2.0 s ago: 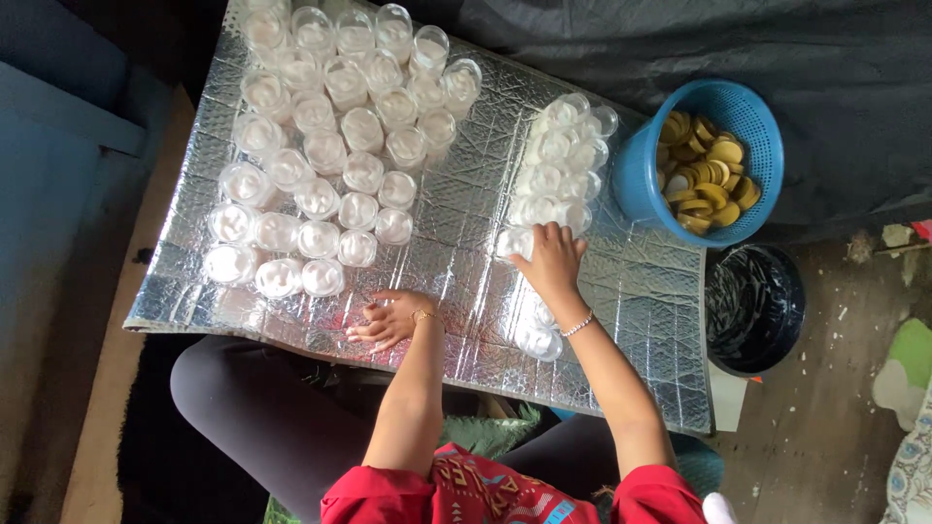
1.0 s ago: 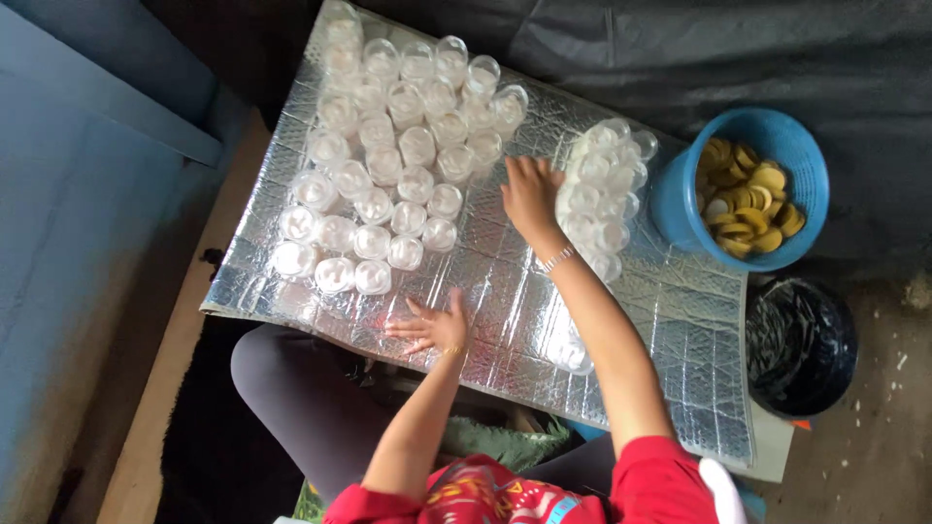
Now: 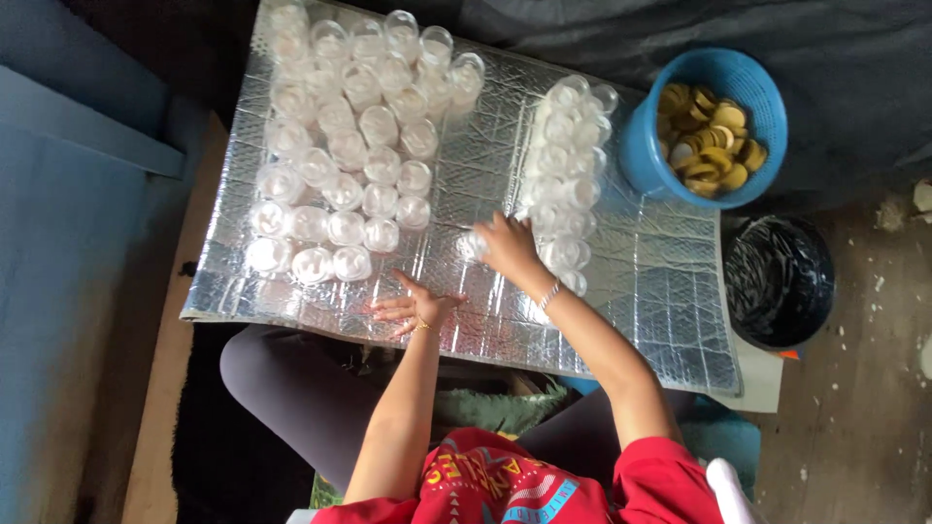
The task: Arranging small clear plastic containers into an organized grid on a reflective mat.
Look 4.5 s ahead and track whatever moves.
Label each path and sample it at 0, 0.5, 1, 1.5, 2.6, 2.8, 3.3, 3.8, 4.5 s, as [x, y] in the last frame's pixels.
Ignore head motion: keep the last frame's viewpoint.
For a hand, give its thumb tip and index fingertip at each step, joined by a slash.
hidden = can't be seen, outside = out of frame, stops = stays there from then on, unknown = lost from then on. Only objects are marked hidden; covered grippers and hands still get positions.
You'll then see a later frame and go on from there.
clear plastic container: [475, 245] [530, 253] hidden hidden hidden hidden hidden [538, 252] [538, 252]
clear plastic container: [419, 140] [419, 140] [419, 140] [419, 140] [419, 140] [419, 140] [423, 145] [469, 273] [532, 282]
right hand: [485, 257]/[478, 229] [546, 261]/[532, 247] [513, 262]/[499, 243] [518, 249]/[520, 231] [487, 222]/[504, 190] [457, 183]/[455, 149] [436, 166]/[415, 142] [476, 286]/[469, 262] [539, 302]/[544, 275]

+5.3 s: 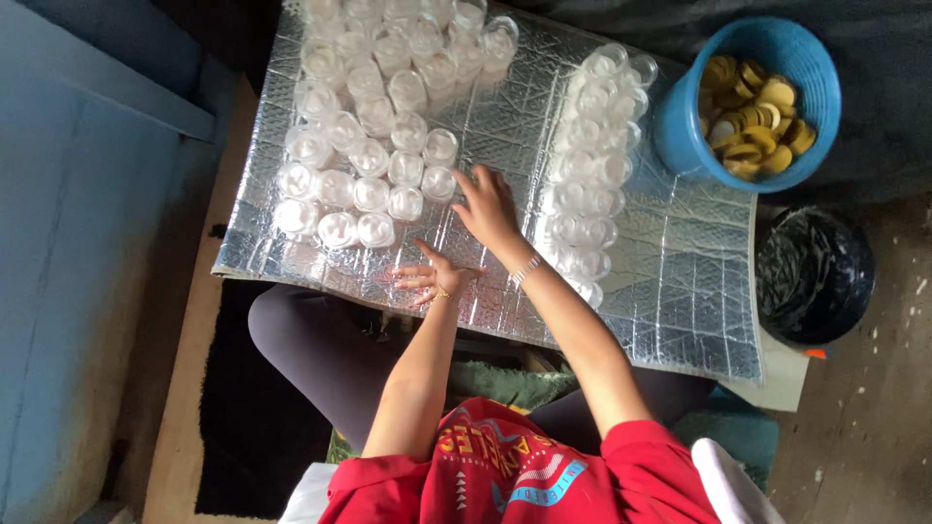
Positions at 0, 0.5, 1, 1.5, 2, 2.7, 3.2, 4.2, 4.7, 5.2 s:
clear plastic container: [438, 183] [453, 206] [511, 289] [544, 283] stops
left hand: [488, 276]/[416, 238] [486, 274]/[407, 232] [483, 273]/[413, 233] [487, 271]/[413, 231] [485, 274]/[412, 237] [486, 275]/[413, 234] [466, 268]/[405, 235] [481, 268]/[408, 237] [482, 274]/[417, 242] [491, 270]/[422, 239]
right hand: [458, 208]/[456, 175] [454, 220]/[446, 192] [510, 306]/[506, 281] [547, 305]/[544, 282] [559, 312]/[604, 271] [583, 296]/[626, 262] [649, 86]/[650, 85] [610, 39]/[615, 22] [539, 51]/[548, 7] [502, 66]/[510, 29]

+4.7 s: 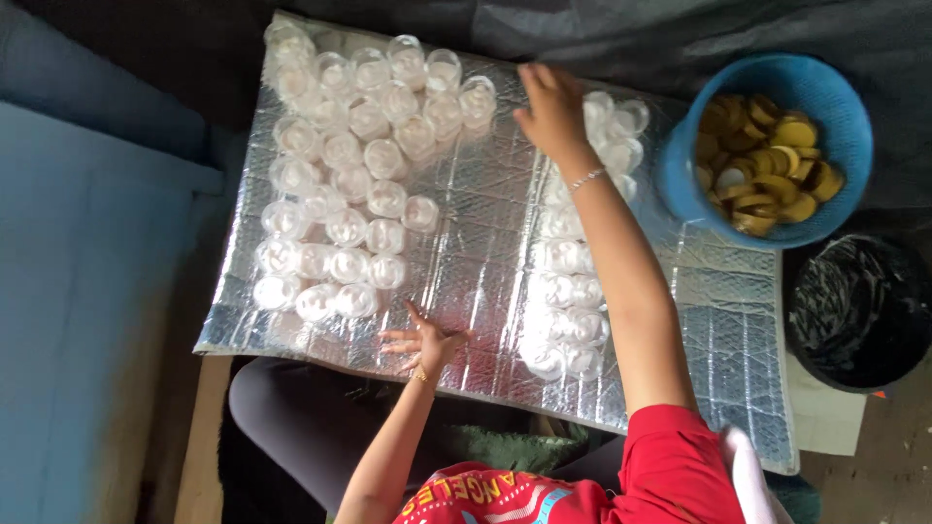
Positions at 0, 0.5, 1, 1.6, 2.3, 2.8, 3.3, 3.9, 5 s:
clear plastic container: [478, 102] [482, 100] [549, 107] [524, 105] stops
clear plastic container: [443, 115] [443, 115] [443, 115] [441, 110] [518, 153] [530, 141] [527, 138] stops
clear plastic container: [415, 137] [415, 137] [415, 137] [415, 137] [415, 137] [415, 137] [415, 137] [419, 138] [537, 167]
right hand: [517, 109]/[521, 65] [485, 119]/[490, 82] [549, 116]/[574, 84] [455, 134]/[433, 85] [521, 159]/[543, 128] [542, 155]/[550, 112] [482, 144]/[487, 116] [435, 157]/[414, 128] [537, 184]/[543, 148]

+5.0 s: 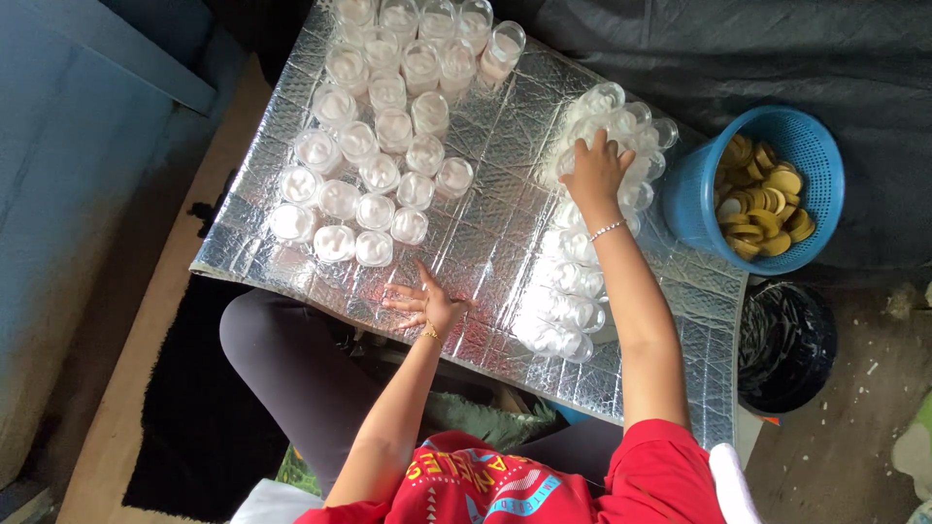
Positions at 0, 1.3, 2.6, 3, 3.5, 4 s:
clear plastic container: [453, 178] [541, 199] hidden hidden [551, 192] [551, 192]
right hand: [564, 181]/[580, 148] [541, 213]/[557, 185] [532, 188]/[531, 169] [500, 180]/[509, 151] [419, 192]/[392, 168] [420, 204]/[407, 160]

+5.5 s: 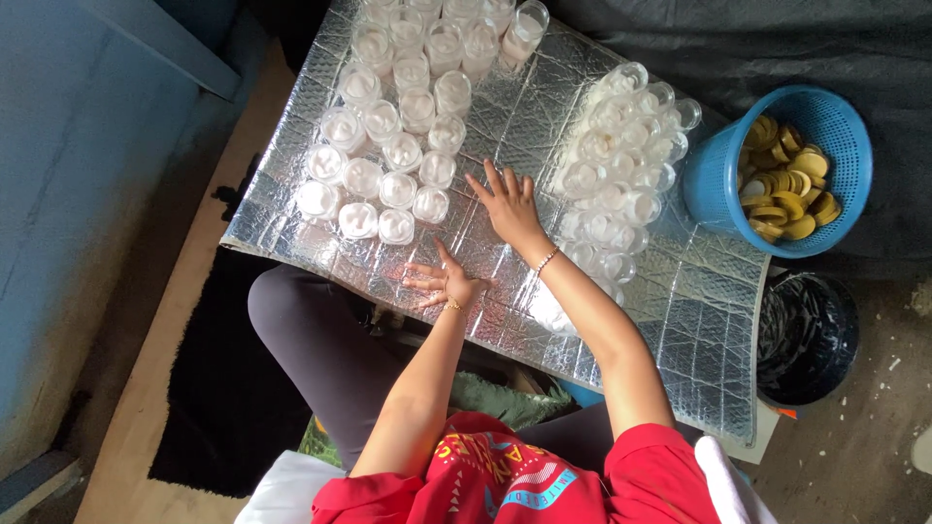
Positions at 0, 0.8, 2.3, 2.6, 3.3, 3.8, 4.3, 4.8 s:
clear plastic container: [437, 169] [437, 169] [564, 210] stops
clear plastic container: [446, 134] [446, 134] [446, 134] [446, 134] [446, 134] [451, 142] [518, 238] [550, 239]
right hand: [492, 199]/[465, 176] [458, 187]/[417, 155] [566, 226]/[566, 185] [541, 218]/[542, 183] [483, 169]/[486, 134] [445, 163]/[460, 131] [522, 256]/[536, 231] [555, 258]/[572, 234]

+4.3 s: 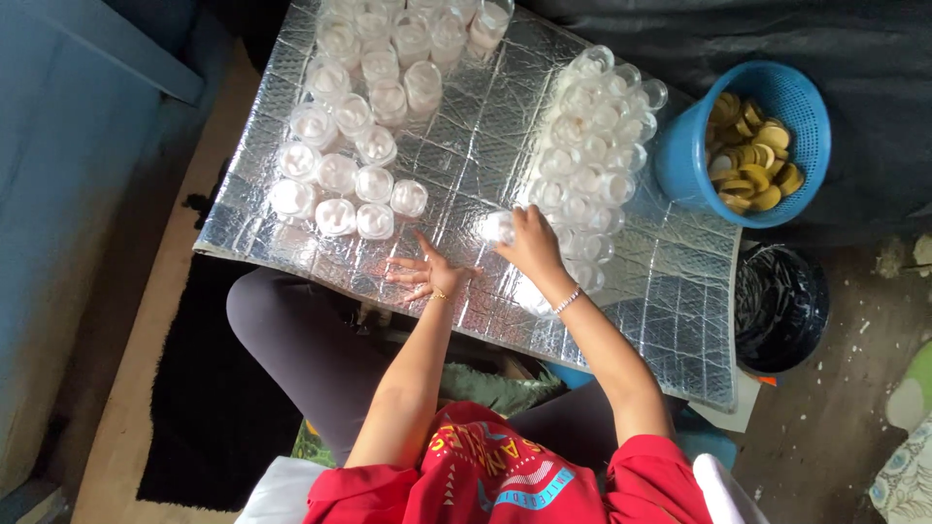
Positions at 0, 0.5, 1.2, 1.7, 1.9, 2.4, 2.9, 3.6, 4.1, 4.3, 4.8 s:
clear plastic container: [498, 227] [530, 227] hidden hidden hidden hidden [536, 223] stops
clear plastic container: [409, 198] [409, 198] [409, 198] [409, 198] [409, 198] [409, 198] [409, 198] [464, 247] [509, 259] [512, 254] [527, 243]
left hand: [481, 277]/[416, 229] [486, 276]/[417, 226] [488, 278]/[417, 227] [493, 281]/[417, 225] [493, 280]/[419, 227] [491, 282]/[417, 228] [476, 281]/[414, 233] [467, 287]/[417, 239] [480, 257]/[473, 244] [487, 242]/[493, 238] [505, 230]/[503, 229]
right hand: [503, 245]/[516, 219] [535, 245]/[550, 220] [508, 229]/[504, 211] [516, 226]/[522, 209] [516, 225]/[521, 208] [508, 227]/[511, 214] [420, 223]/[413, 172] [471, 261]/[472, 235] [571, 308]/[620, 293] [643, 352]/[685, 355] [669, 367]/[703, 376]

